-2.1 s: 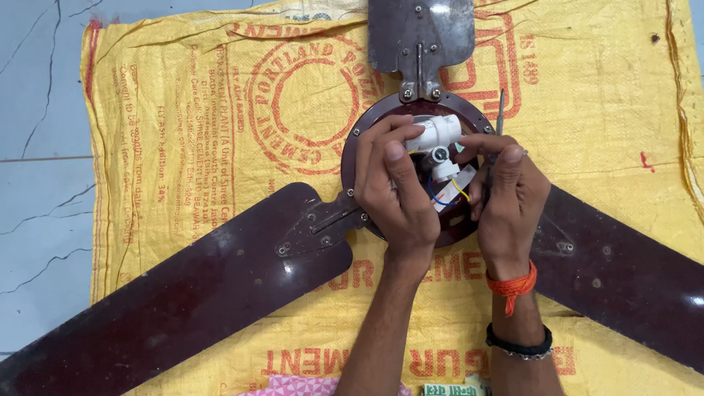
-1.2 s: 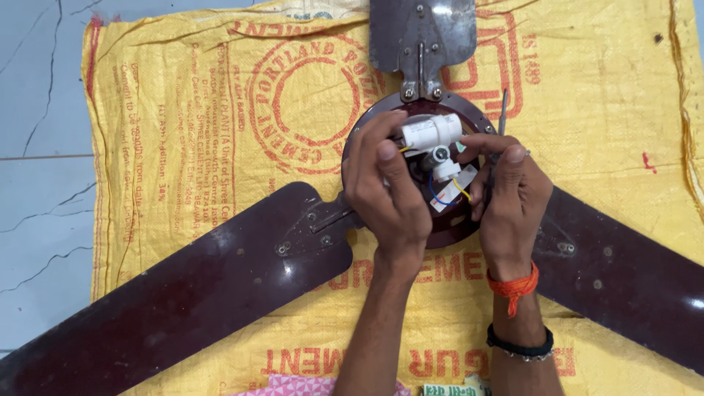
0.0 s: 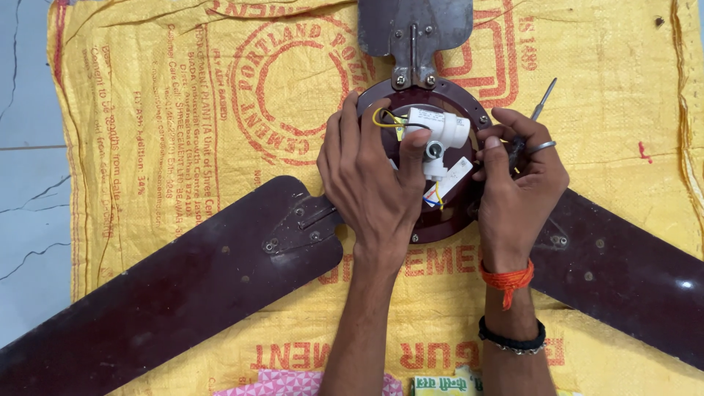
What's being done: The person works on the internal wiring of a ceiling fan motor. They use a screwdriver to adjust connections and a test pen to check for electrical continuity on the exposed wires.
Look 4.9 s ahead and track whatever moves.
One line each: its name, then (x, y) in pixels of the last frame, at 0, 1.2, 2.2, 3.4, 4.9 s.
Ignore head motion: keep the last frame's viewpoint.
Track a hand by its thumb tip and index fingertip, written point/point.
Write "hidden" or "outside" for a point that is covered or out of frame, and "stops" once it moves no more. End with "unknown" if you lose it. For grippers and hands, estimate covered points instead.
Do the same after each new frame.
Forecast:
clear tester screwdriver with red cap: (520, 143) (543, 144) (567, 175) (540, 181) (539, 161)
white capacitor with terminal holder: (439, 129) (442, 132) (427, 128) (419, 145) (417, 145)
left hand: (426, 130)/(381, 105) (441, 137)/(426, 111) (459, 147)/(436, 140) (461, 148)/(441, 146) (453, 141)/(434, 137)
right hand: (492, 138)/(497, 112) (538, 132)/(575, 80) (560, 163)/(569, 147) (525, 187)/(526, 166) (561, 166)/(589, 128)

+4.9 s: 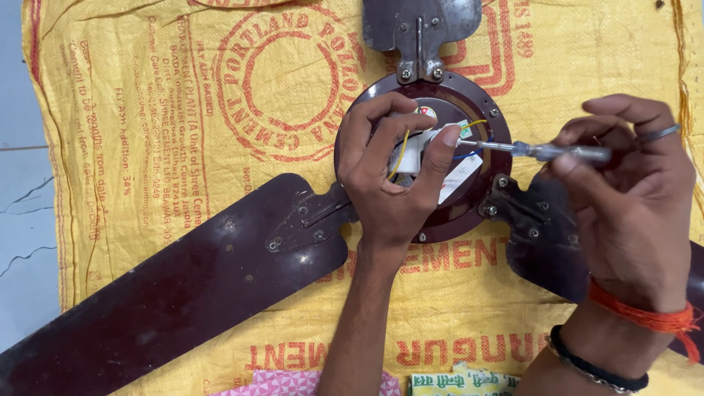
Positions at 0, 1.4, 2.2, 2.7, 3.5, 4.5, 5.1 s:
clear tester screwdriver with red cap: (541, 152) (531, 168) (527, 174) (528, 173) (526, 181) (519, 184) (515, 183)
right hand: (564, 157)/(593, 117) (526, 169)/(526, 158) (516, 175)/(514, 171) (499, 173)/(513, 162) (505, 173)/(511, 170) (493, 179)/(505, 172) (482, 189)/(506, 171)

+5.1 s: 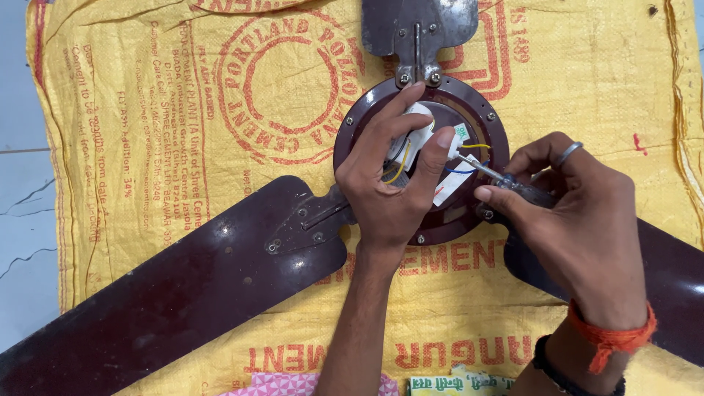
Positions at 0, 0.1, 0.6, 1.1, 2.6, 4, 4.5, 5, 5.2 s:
clear tester screwdriver with red cap: (515, 186) (514, 188) (514, 186) (528, 184) (519, 181) (484, 166) (478, 166) (498, 156) (529, 147)
white capacitor with terminal holder: (415, 133) (413, 135) (411, 135) (411, 133) (407, 134) (416, 129) (425, 124) (426, 116) (459, 102)
left hand: (447, 134)/(427, 128) (447, 135)/(427, 128) (447, 135)/(428, 129) (443, 134)/(429, 128) (441, 134)/(428, 128) (434, 130)/(427, 120) (424, 124)/(427, 96) (420, 130)/(412, 96) (412, 139)/(411, 98)
right hand: (482, 191)/(505, 174) (484, 187)/(499, 178) (490, 184)/(501, 171) (502, 195)/(523, 178) (489, 185)/(509, 164) (441, 172)/(451, 133) (435, 160)/(447, 132) (453, 146)/(464, 126) (485, 125)/(495, 117)

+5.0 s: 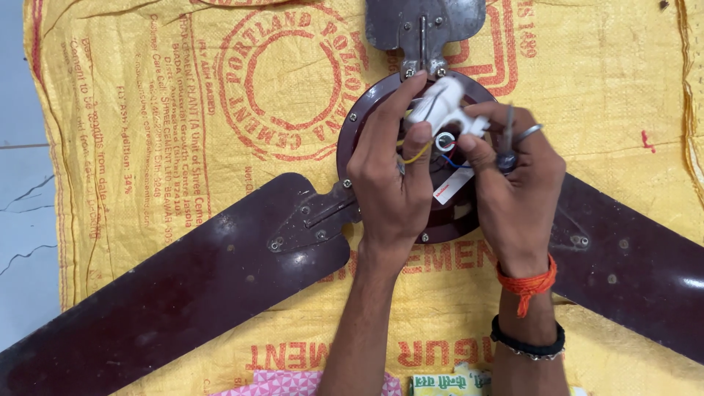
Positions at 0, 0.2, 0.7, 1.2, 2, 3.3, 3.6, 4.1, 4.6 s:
clear tester screwdriver with red cap: (507, 146) (539, 137) (516, 212) (439, 241) (501, 204) (624, 158) (592, 175) (570, 178) (582, 173)
white capacitor with terminal holder: (439, 106) (474, 92) (426, 252) (389, 277) hidden (376, 257) stops
left hand: (429, 119)/(421, 84) (420, 128)/(419, 85) (355, 108)/(393, 92) (334, 100)/(369, 85) (416, 125)/(434, 111) (508, 173)/(522, 158) (478, 155)/(499, 135) (449, 156)/(480, 127) (449, 149)/(472, 122)
right hand: (461, 135)/(473, 115) (495, 114)/(505, 106) (464, 232)/(449, 213) (411, 267)/(425, 257) (488, 230)/(489, 200) (640, 156)/(639, 145) (587, 153)/(637, 112) (552, 166)/(595, 133) (571, 159)/(610, 131)

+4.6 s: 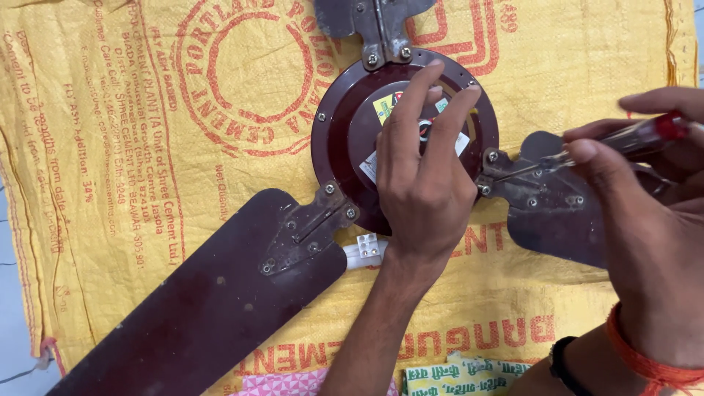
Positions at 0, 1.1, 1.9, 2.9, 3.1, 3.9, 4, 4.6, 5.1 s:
clear tester screwdriver with red cap: (588, 152) (579, 152) (566, 165) (556, 169) (561, 170) (587, 163) (602, 162) (580, 176) (584, 136)
left hand: (441, 123)/(470, 92) (469, 129)/(497, 111) (462, 203)/(486, 177) (481, 190)/(489, 179) (473, 188)/(484, 184) (490, 193)/(491, 180) (502, 202)/(495, 183) (448, 247)/(446, 250) (487, 152)/(517, 138)
right hand: (578, 136)/(623, 103) (560, 144)/(583, 131) (578, 174)/(578, 138) (563, 176)/(561, 148) (567, 172)/(566, 146) (618, 168)/(638, 117) (644, 160)/(668, 114) (608, 164)/(626, 108) (614, 145)/(647, 110)

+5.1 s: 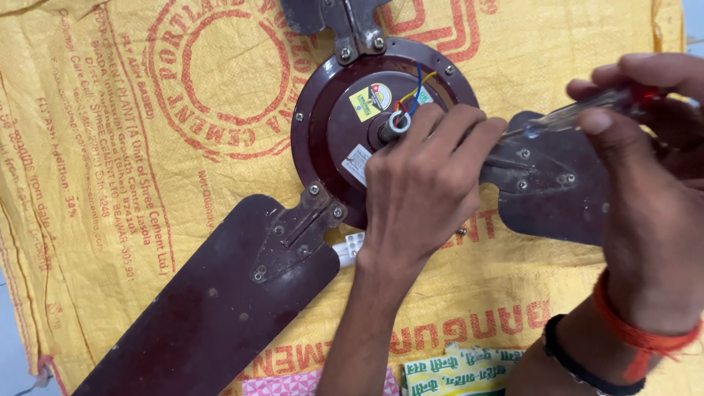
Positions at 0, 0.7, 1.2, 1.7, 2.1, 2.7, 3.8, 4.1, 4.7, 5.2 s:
clear tester screwdriver with red cap: (567, 117) (551, 115) (569, 107) (548, 116) (536, 128) (541, 119) (530, 126) (537, 118) (528, 125) (528, 122)
left hand: (469, 138)/(498, 122) (485, 148)/(510, 115) (492, 138)/(503, 113) (484, 139)/(493, 102) (465, 141)/(492, 108) (497, 133)/(509, 96) (531, 145)/(521, 114) (523, 134)/(519, 112) (532, 140)/(521, 117) (531, 137)/(521, 116)
right hand: (597, 125)/(629, 87) (559, 116)/(592, 77) (519, 119)/(537, 104) (498, 128)/(522, 112) (499, 134)/(517, 119) (505, 137)/(517, 122) (511, 135)/(513, 138) (509, 138)/(521, 129) (506, 141)/(515, 164) (509, 140)/(519, 140)

